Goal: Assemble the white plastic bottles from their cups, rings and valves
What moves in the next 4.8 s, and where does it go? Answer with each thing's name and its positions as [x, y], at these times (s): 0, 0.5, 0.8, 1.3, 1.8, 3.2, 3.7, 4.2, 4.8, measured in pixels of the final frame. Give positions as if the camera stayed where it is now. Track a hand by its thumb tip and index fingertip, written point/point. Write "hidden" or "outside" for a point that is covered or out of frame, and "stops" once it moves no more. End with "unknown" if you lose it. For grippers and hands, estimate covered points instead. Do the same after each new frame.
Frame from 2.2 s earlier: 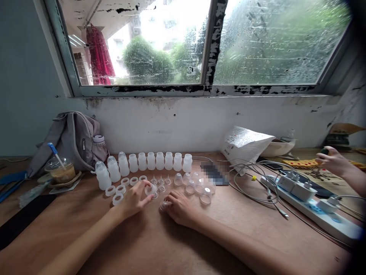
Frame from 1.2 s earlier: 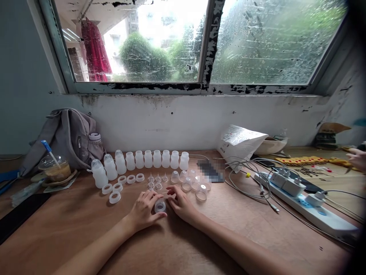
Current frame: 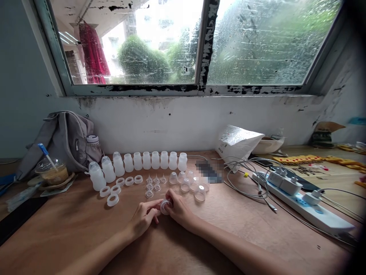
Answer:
white plastic bottle: [129, 163] [129, 163] [129, 163] [131, 164] [142, 201] [150, 212] [151, 214] [154, 223] [149, 208]
white screw ring: [165, 207] [167, 207] [171, 198] [171, 195] [166, 189] [159, 208] [163, 211] [165, 218] [157, 202]
clear silicone nipple valve: [166, 206] [168, 207] [172, 197] [171, 193] [169, 189] [164, 206] [167, 210] [170, 218] [162, 199]
left hand: [156, 210]/[165, 201] [159, 211]/[168, 202] [139, 172]/[138, 161] [133, 160]/[131, 161] [146, 201]/[146, 193] [157, 219]/[155, 202] [156, 227]/[158, 200] [157, 230]/[161, 209] [152, 215]/[155, 197]
right hand: [169, 205]/[168, 202] [169, 205]/[166, 201] [172, 198]/[165, 193] [170, 195]/[166, 188] [172, 193]/[168, 185] [167, 205]/[168, 207] [162, 218]/[159, 201] [161, 227]/[171, 222] [190, 185]/[183, 181]

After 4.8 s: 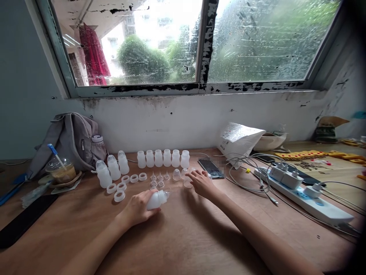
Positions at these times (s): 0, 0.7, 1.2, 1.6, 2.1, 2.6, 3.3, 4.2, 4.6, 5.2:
white plastic bottle: [155, 201] [156, 203] [156, 204] [157, 205] [158, 204] [157, 198] [153, 194] [133, 162] stops
white screw ring: [162, 197] [163, 199] [164, 201] [165, 201] [166, 200] [158, 186] [153, 181] [132, 153] stops
clear silicone nipple valve: [167, 194] [168, 197] [169, 199] [170, 199] [171, 198] [159, 181] [152, 176] hidden hidden [131, 151]
clear dome cap: [188, 183] [171, 193] [170, 199] [169, 199] [170, 198] [159, 180] [153, 176] [131, 150] stops
left hand: [157, 209]/[160, 192] [159, 211]/[161, 194] [160, 214]/[162, 195] [160, 214]/[161, 196] [161, 213]/[161, 196] [159, 204]/[156, 190] [156, 177]/[156, 173] [136, 150]/[133, 149] [135, 151]/[132, 149] [132, 176]/[132, 170]
right hand: [193, 181]/[186, 177] [176, 192]/[177, 192] [174, 198]/[179, 197] [173, 201]/[179, 199] [172, 200]/[172, 197] [174, 194]/[169, 185] [173, 193]/[170, 190] [172, 197]/[168, 195] stops

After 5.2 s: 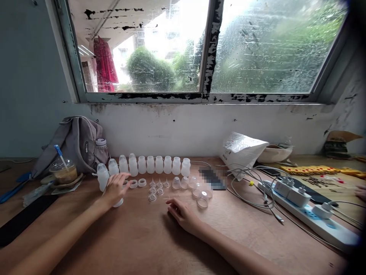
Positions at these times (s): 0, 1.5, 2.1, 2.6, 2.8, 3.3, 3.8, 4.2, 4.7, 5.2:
white screw ring: [118, 202] [132, 200] [153, 195] [155, 206] [156, 206] [157, 207] [162, 200] [163, 201] [159, 201] [152, 203]
clear silicone nipple valve: [152, 197] [154, 203] [156, 206] [156, 207] [157, 207] [157, 205] [162, 198] [164, 199] [160, 199] [157, 202]
left hand: [131, 181]/[132, 176] [134, 202]/[136, 197] [155, 199]/[157, 191] [160, 212]/[161, 201] [157, 203]/[159, 199] [156, 197]/[158, 195] [159, 206]/[162, 197] [160, 209]/[164, 199] [157, 202]/[158, 195] [151, 197]/[156, 197]
right hand: [169, 208]/[166, 207] [158, 204]/[157, 202] [162, 200]/[159, 199] [163, 201]/[161, 203] [163, 201]/[160, 202] [163, 203]/[160, 202] [166, 200]/[164, 195] [168, 200]/[164, 195] [165, 204]/[159, 195] [161, 201]/[159, 201]

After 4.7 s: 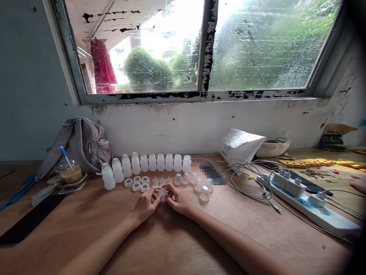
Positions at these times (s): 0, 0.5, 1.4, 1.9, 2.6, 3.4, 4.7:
white plastic bottle: [145, 163] [145, 163] [144, 163] [149, 196] [150, 192] [153, 196] [155, 200]
white screw ring: [162, 194] [156, 197] [161, 187] [164, 183] [162, 187] [161, 193] [163, 197]
clear silicone nipple valve: [164, 193] [161, 196] [165, 187] [168, 183] [167, 186] [166, 191] [167, 196]
left hand: [160, 196]/[161, 190] [155, 193]/[159, 192] [147, 162]/[147, 163] [150, 193]/[153, 190] [149, 196]/[154, 185] [152, 199]/[157, 189] [157, 208]/[161, 192]
right hand: [168, 198]/[162, 190] [164, 196]/[163, 195] [169, 189]/[168, 191] [172, 184]/[172, 186] [171, 186]/[170, 187] [168, 186]/[171, 197] [165, 194]/[165, 197]

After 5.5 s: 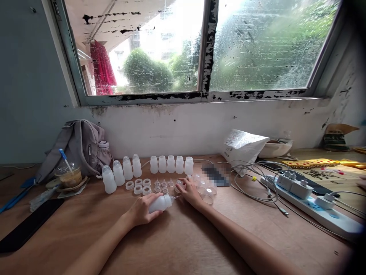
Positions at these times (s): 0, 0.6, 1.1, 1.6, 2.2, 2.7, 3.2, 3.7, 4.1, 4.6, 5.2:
white plastic bottle: [158, 204] [155, 201] [157, 203] [160, 202] [161, 196] [160, 197] [158, 190] [146, 163] stops
white screw ring: [168, 201] [164, 197] [165, 198] [168, 197] [165, 185] [160, 187] [158, 179] [145, 156] stops
clear silicone nipple valve: [173, 199] [169, 195] [170, 195] [172, 194] [167, 180] [159, 181] [158, 174] [152, 165] [148, 159] [145, 153] [145, 153]
clear dome cap: [180, 183] [171, 193] [169, 195] [172, 194] [167, 179] [159, 181] [158, 174] [144, 151] stops
left hand: [160, 213]/[164, 194] [158, 208]/[161, 192] [159, 210]/[162, 193] [163, 208]/[164, 193] [160, 199]/[159, 185] [162, 204]/[158, 190] [162, 178]/[162, 172] [148, 153]/[145, 151] [148, 155]/[147, 153] [151, 164]/[152, 159] [152, 195]/[154, 194]
right hand: [177, 184]/[179, 181] [176, 187]/[179, 192] [172, 189]/[176, 194] [172, 188]/[176, 193] [178, 181]/[171, 188] [177, 182]/[171, 188] [177, 182]/[172, 189] [176, 182]/[172, 189] [176, 182]/[172, 188] [174, 184]/[174, 189] [169, 197]/[162, 192]

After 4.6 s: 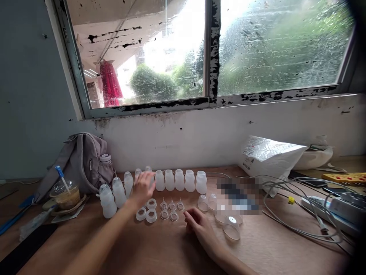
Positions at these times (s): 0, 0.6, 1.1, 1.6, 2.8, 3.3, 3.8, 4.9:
white screw ring: [152, 216] [152, 216] [162, 219] [168, 227] [172, 239] [178, 235] [179, 237] [183, 210]
clear silicone nipple valve: [174, 216] [173, 216] [172, 220] [169, 236] [172, 243] [179, 235] [179, 237] [185, 211]
left hand: [155, 183]/[157, 176] [157, 226]/[160, 223] [158, 227]/[164, 227] [162, 234]/[168, 233] [171, 227]/[170, 229] [177, 246]/[177, 234] [176, 250]/[178, 232] [163, 180]/[162, 180]
right hand: [184, 211]/[184, 217] [178, 229]/[170, 221] [178, 233]/[168, 223] [182, 238]/[169, 238] [177, 245]/[172, 240] [183, 236]/[179, 232] [183, 236]/[180, 231] [189, 212]/[183, 204]

